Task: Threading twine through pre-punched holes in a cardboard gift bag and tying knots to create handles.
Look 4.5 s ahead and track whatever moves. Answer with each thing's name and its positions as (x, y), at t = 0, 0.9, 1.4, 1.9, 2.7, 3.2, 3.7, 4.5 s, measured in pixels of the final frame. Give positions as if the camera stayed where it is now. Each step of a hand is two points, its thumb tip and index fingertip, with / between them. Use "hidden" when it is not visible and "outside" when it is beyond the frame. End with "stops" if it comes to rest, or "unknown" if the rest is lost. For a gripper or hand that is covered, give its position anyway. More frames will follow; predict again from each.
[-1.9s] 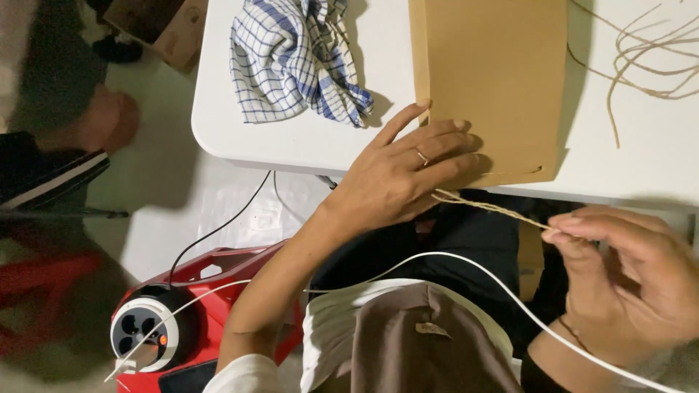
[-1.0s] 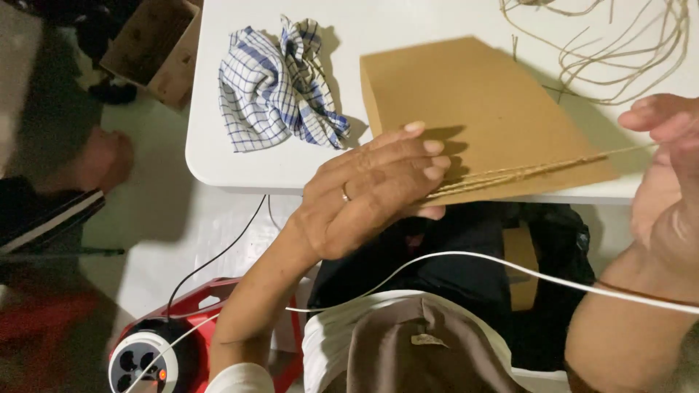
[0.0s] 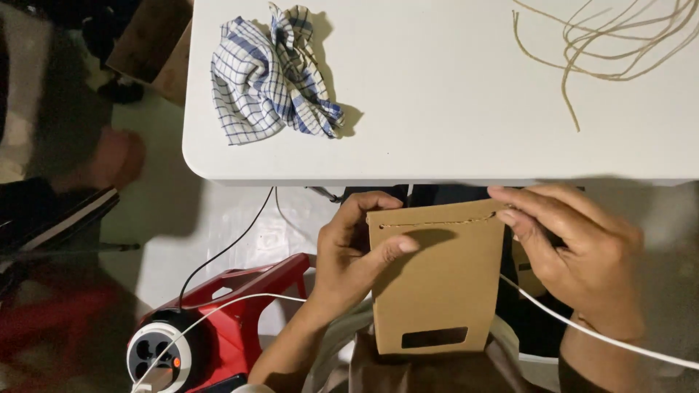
brown cardboard gift bag: (435, 279) (447, 283) (440, 284) (443, 278) (443, 280) (432, 275) (435, 266) (439, 262)
piece of tan twine: (442, 223) (460, 230) (456, 236) (457, 225) (457, 231) (471, 228) (467, 222) (467, 210)
left hand: (412, 244)/(395, 209) (409, 226)/(412, 214) (394, 227)/(407, 216) (464, 95)/(455, 37) (489, 87)/(469, 92) (442, 228)/(451, 223) (431, 214)/(440, 217) (440, 205)/(424, 231)
right hand: (509, 209)/(501, 190) (532, 204)/(535, 192) (534, 234)/(537, 195) (522, 230)/(514, 218) (519, 230)/(512, 216) (526, 204)/(524, 196) (538, 207)/(546, 203) (500, 215)/(485, 215)

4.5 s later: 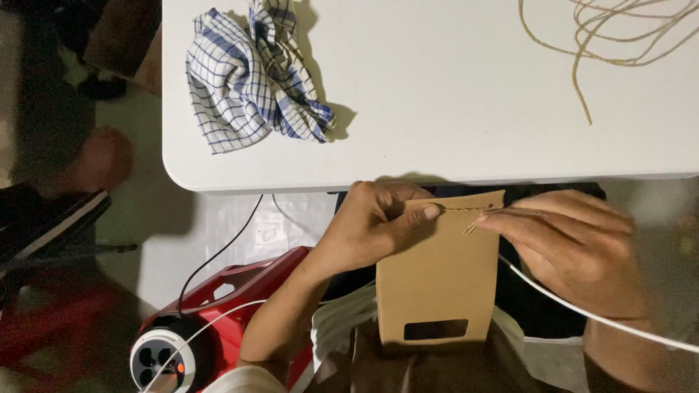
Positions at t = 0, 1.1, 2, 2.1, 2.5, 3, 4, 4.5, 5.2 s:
brown cardboard gift bag: (439, 273) (443, 278) (442, 276) (443, 277) (451, 278) (490, 271) (516, 266) (506, 363) (599, 289)
piece of tan twine: (467, 210) (468, 212) (476, 220) (474, 219) (476, 225) (491, 257) (584, 309) hidden hidden
left hand: (438, 208)/(422, 235) (447, 218)/(451, 229) (450, 222)/(455, 230) (449, 223)/(453, 232) (443, 230)/(451, 218) (432, 262)/(439, 246) (515, 315)/(516, 317) outside/(513, 369) (426, 242)/(427, 228)
right hand: (502, 214)/(487, 215) (492, 204)/(501, 209) (497, 218)/(506, 186) (501, 203)/(506, 192) (509, 237)/(501, 194) (546, 257)/(550, 239) unknown

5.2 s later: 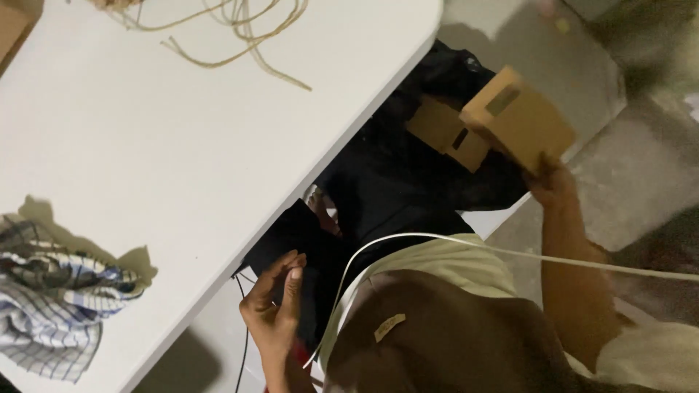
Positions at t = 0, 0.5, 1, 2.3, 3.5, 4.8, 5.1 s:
brown cardboard gift bag: (519, 120) (473, 153) (457, 115) (457, 115) hidden hidden hidden
brown cardboard gift bag: (13, 27) (13, 27) (13, 27) (13, 27) (286, 183) (308, 293) (321, 278)
piece of tan twine: (262, 63) (262, 63) (262, 63) (262, 63) (262, 63) (220, 39) (214, 33)
left hand: (297, 270)/(293, 255) (307, 256)/(302, 242) (304, 259)/(297, 243) (231, 267)/(209, 260) outside/(124, 372) outside/(194, 383) (199, 385)/(202, 368)
right hand: (542, 152)/(543, 141) (484, 172)/(484, 170) (426, 176)/(425, 178) outside (253, 210)/(215, 169) (279, 63)/(287, 62) (282, 49)/(266, 34)

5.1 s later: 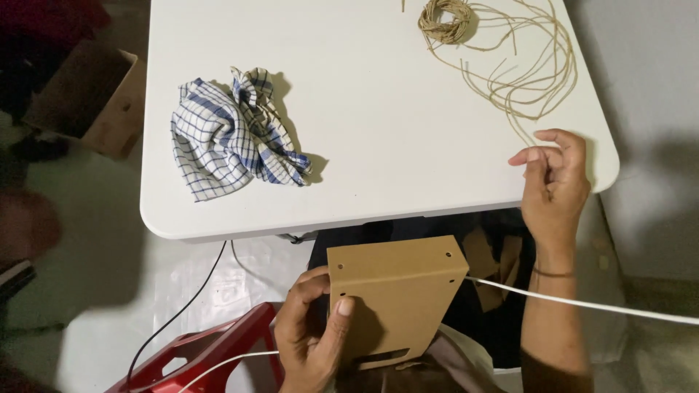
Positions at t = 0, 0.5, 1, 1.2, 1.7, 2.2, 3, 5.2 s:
brown cardboard gift bag: (393, 302) (392, 301) (353, 258) (382, 250) (405, 234) (410, 235) (419, 233) (202, 325)
piece of tan twine: (510, 115) (466, 116) (474, 141) (403, 167) (340, 180) (341, 189) (367, 184) (337, 190)
left hand: (345, 301)/(341, 291) (343, 302)/(341, 289) (322, 278)/(313, 278) (341, 264)/(333, 260) (358, 256)/(355, 247) (369, 261)/(363, 252) (362, 266)/(367, 253) (59, 377)/(48, 389)
right hand: (539, 153)/(541, 139) (444, 197)/(436, 184) (479, 266)/(475, 249) (423, 272)/(419, 248) (381, 250)/(377, 249) (394, 252)/(398, 253) (392, 255)/(407, 254) unknown

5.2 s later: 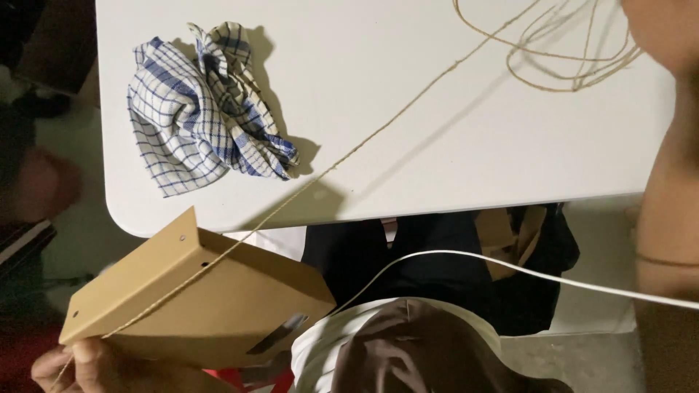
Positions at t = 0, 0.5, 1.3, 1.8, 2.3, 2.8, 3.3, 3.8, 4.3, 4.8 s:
brown cardboard gift bag: (202, 300) (170, 282) (340, 230) (382, 274) (376, 293) (379, 304) (375, 305) (374, 294) (379, 302) (371, 313)
piece of tan twine: (339, 164) (309, 137) (405, 209) (416, 285) (404, 301) (406, 313) (403, 312) (405, 314) (402, 326) (401, 327)
left hand: (48, 368)/(42, 376) (21, 319)/(28, 330) (243, 221)/(233, 239) (306, 249)/(287, 262) (312, 266)/(293, 277) (316, 275)/(299, 279) (315, 273)/(305, 278) (303, 270)/(294, 276) (304, 274)/(294, 278) (298, 273)/(291, 274)

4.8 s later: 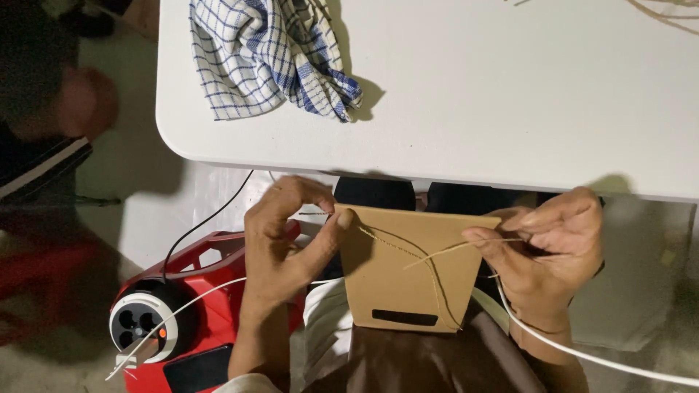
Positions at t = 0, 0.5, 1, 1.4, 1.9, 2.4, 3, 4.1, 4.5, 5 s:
brown cardboard gift bag: (410, 267) (412, 280) (407, 262) (400, 259) (403, 260) (403, 263) (407, 277) (438, 272) (447, 271) (490, 318)
piece of tan twine: (439, 286) (436, 291) (439, 307) (443, 311) (447, 315) (446, 315) (440, 317) (501, 305) (485, 249) (513, 302)
left hand: (344, 213)/(335, 214) (450, 204)/(444, 218) (437, 193)/(439, 195) (431, 190)/(435, 194) (433, 189)/(436, 195) (436, 193)/(440, 198) (444, 208)/(446, 214) (443, 237)/(503, 216) (394, 290)/(348, 254) (397, 286)/(407, 279)
right hand: (472, 234)/(521, 219) (469, 231)/(496, 197) (553, 263)/(536, 270) (576, 280)/(541, 253) (576, 316)/(559, 277) (557, 314)/(550, 271) (488, 271)/(488, 251) (531, 260)/(519, 219) (528, 281)/(527, 263) (594, 330)/(557, 319)

